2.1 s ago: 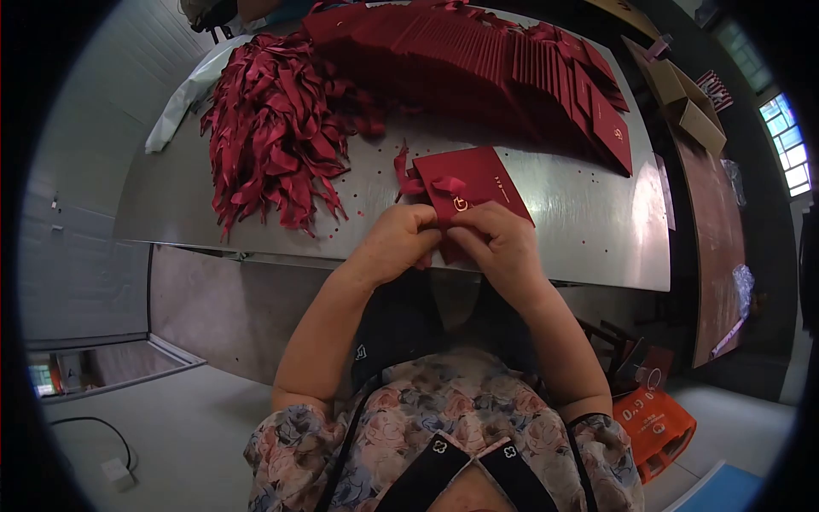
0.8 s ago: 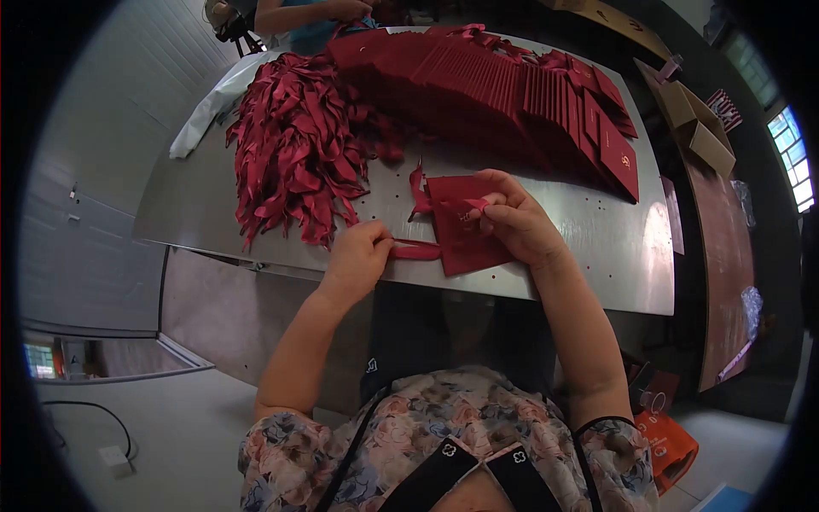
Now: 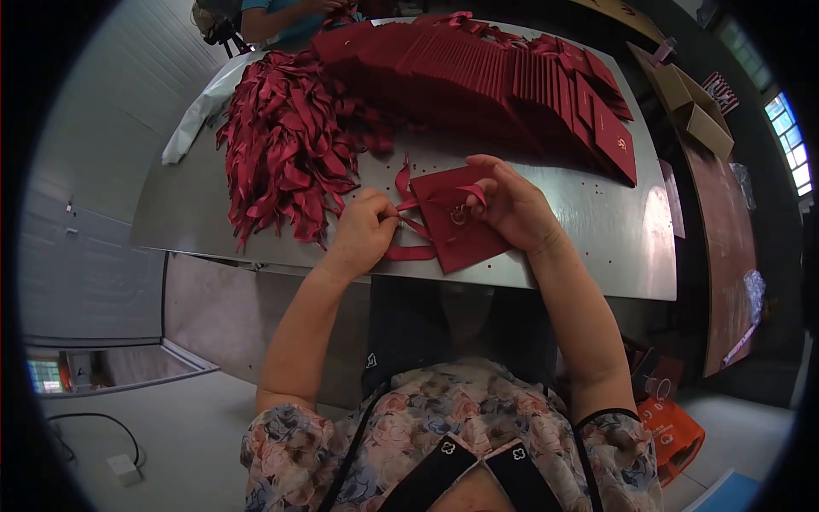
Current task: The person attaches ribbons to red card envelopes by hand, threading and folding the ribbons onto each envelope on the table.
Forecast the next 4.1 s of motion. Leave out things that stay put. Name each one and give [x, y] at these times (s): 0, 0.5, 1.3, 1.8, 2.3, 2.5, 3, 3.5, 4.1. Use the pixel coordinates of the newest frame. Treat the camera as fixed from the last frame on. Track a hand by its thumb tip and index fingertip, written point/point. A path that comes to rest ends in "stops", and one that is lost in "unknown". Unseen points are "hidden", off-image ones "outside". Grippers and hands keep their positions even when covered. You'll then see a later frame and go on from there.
red card envelope with gold logo: [463, 218] [459, 219] [463, 220] [516, 274] [659, 15] [591, 27] [586, 49] stops
red satin ribbon: [468, 193] [466, 197] [424, 222] [474, 277] outside [555, 10] hidden hidden hidden
red card envelope with gold logo: [614, 141] [614, 141] [614, 141] [614, 141] [614, 141] [614, 141] [614, 141] [627, 150] [525, 235]
left hand: [392, 221]/[389, 217] [388, 224]/[387, 220] [349, 232]/[351, 227] [347, 213]/[341, 220] [347, 214]/[343, 207] [345, 213]/[340, 208] [348, 213]/[343, 208] [349, 215]/[345, 214] [417, 246]/[408, 224]
right hand: [498, 167]/[470, 160] [506, 159]/[466, 162] [502, 181]/[477, 175] [543, 307]/[533, 282] [672, 45]/[673, 31] [597, 47]/[596, 40] [631, 83]/[629, 83] [631, 179]/[636, 162] [578, 259]/[564, 261]

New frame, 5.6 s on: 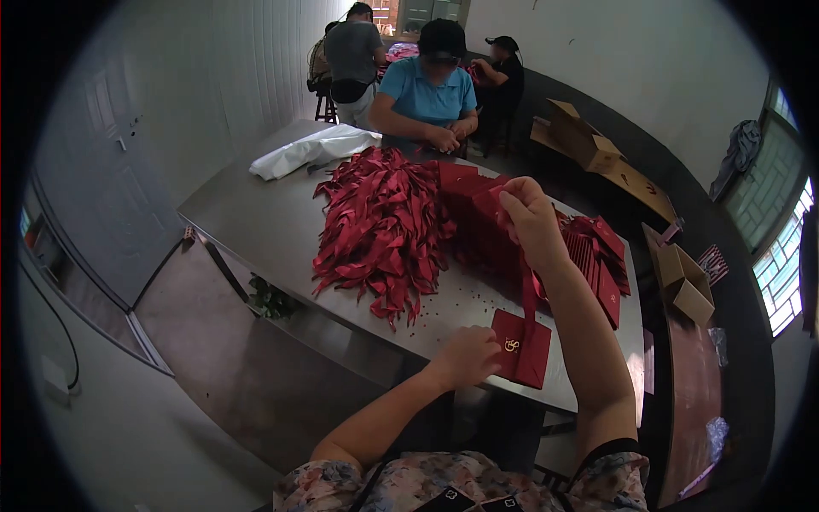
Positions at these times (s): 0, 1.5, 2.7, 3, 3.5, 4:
red satin ribbon: [527, 284] [502, 338] hidden hidden [636, 363] [579, 356]
left hand: [494, 368]/[496, 352] [481, 347]/[498, 331] [511, 404]/[517, 398] [513, 400]/[519, 395] [507, 328]/[491, 316] [508, 323]/[497, 308]
right hand: [503, 193]/[501, 191] [526, 338]/[528, 335] [518, 411]/[517, 410] [522, 414]/[517, 417] [592, 332]/[594, 329] [532, 331]/[532, 326]

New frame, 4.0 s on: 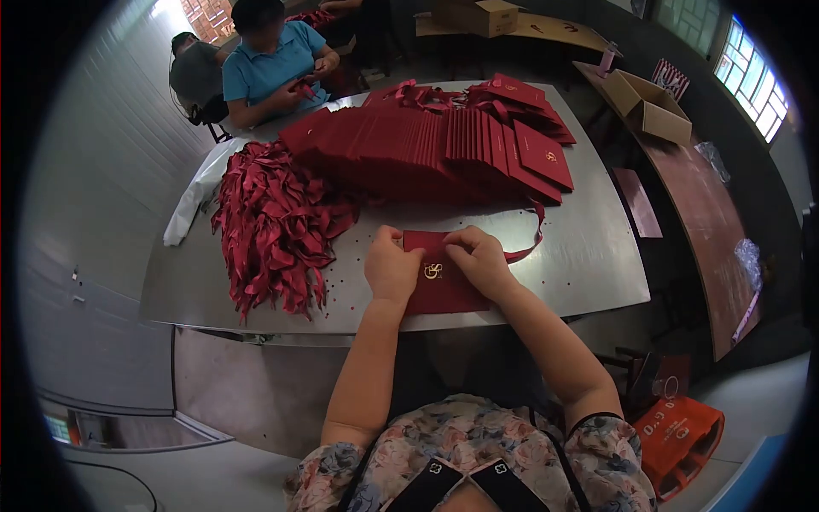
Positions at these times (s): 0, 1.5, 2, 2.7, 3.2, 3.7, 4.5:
red card envelope with gold logo: [444, 273] [447, 275] [446, 280] [439, 281] [444, 285] [437, 296] [422, 289]
red satin ribbon: [525, 251] [514, 255] [512, 259] [497, 266] [508, 263] [509, 273] [427, 271]
left hand: [419, 251]/[399, 241] [413, 248]/[422, 246] [408, 254]/[414, 253] [405, 263]/[407, 257] [402, 263]/[407, 254] [407, 272]/[410, 269] [341, 279]/[340, 273]
right hand: [449, 248]/[449, 241] [438, 251]/[441, 247] [436, 258]/[442, 254] [426, 270]/[428, 262] [421, 259]/[425, 257] [423, 288]/[426, 259] [506, 243]/[509, 242]

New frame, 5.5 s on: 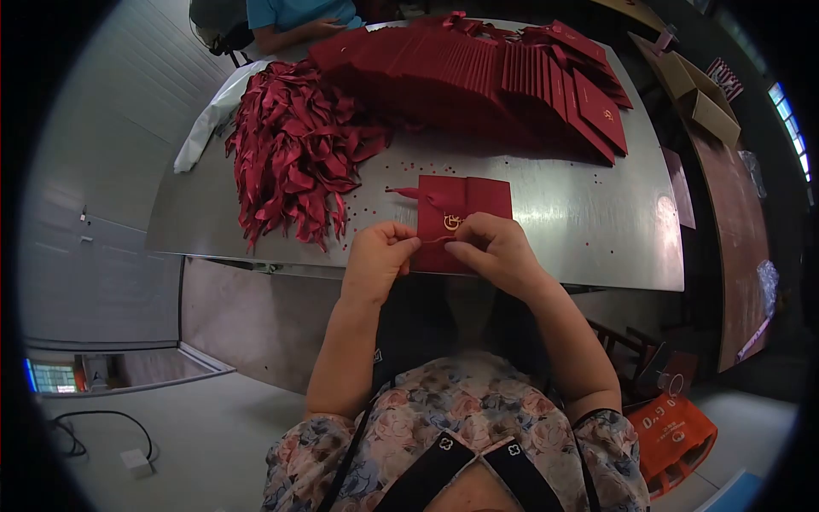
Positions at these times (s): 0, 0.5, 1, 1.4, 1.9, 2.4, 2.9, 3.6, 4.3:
red satin ribbon: [438, 207] [449, 198] [448, 197] [448, 198] [448, 200] [455, 202] [459, 200] [492, 210] [494, 215]
left hand: [419, 241]/[417, 237] [430, 232]/[424, 225] [430, 230]/[427, 222] [435, 240]/[430, 228] [431, 238]/[432, 234] [442, 234]/[438, 226] [438, 242]/[445, 225] [432, 245]/[440, 235] [425, 247]/[424, 240]
right hand: [454, 251]/[464, 245] [458, 244]/[459, 235] [457, 239]/[460, 235] [451, 237]/[457, 234] [443, 226]/[450, 225] [447, 238]/[455, 238] [451, 237]/[455, 233] [494, 219]/[502, 217] [501, 190]/[498, 169]

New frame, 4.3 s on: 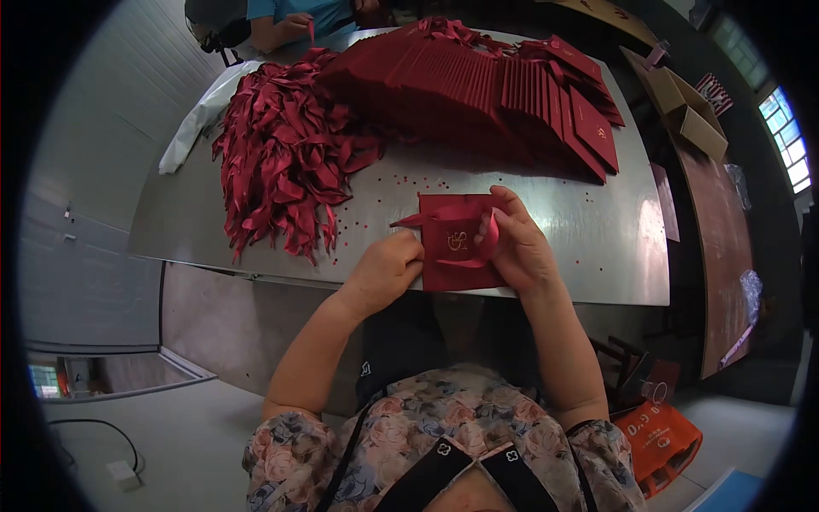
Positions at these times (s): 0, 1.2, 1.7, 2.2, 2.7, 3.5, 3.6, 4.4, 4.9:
red card envelope with gold logo: [465, 241] [463, 236] [462, 237] [461, 240] [470, 266] [453, 232] [453, 232] [453, 232] [484, 239]
red satin ribbon: [488, 233] [471, 213] [461, 218] [417, 236] [399, 267] [352, 245] stops
red satin ribbon: hidden hidden hidden hidden hidden [322, 230] [321, 231] [586, 187] [574, 292]
left hand: [419, 264]/[418, 257] [403, 227]/[396, 223] [395, 228]/[389, 223] [352, 231]/[349, 226] [326, 230]/[334, 226] [299, 282]/[299, 276] [293, 279]/[291, 271] [322, 278]/[321, 266] [438, 203]/[443, 204]
right hand: [498, 210]/[495, 187] [493, 213]/[490, 181] [500, 209]/[489, 186] [489, 220]/[479, 201] [498, 304]/[487, 283] [344, 241]/[337, 240] [343, 237]/[333, 237] [689, 99]/[679, 79] [488, 219]/[488, 217]

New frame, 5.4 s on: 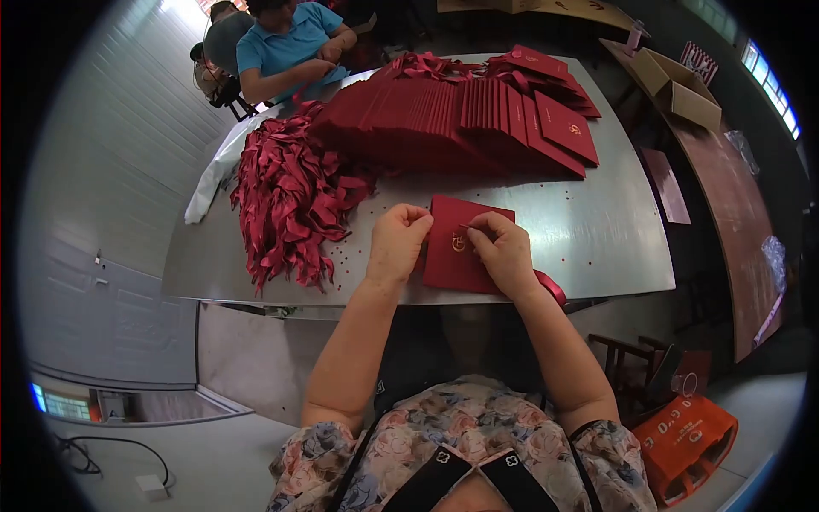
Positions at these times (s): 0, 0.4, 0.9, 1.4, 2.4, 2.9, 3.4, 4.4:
red card envelope with gold logo: [468, 246] [474, 242] [473, 242] [469, 243] [470, 255] [482, 264] [479, 263] [491, 260]
left hand: [429, 215]/[430, 216] [442, 209]/[441, 213] [441, 211]/[443, 209] [436, 216]/[439, 211] [432, 229]/[441, 220] [444, 247]/[449, 237] [444, 250]/[445, 242] [441, 250]/[440, 247]
right hand: [471, 233]/[471, 228] [470, 235]/[469, 229] [470, 235]/[468, 230] [465, 227]/[464, 226] [455, 229]/[458, 223] [460, 245]/[461, 241] [461, 245]/[463, 242] [457, 259]/[470, 238]

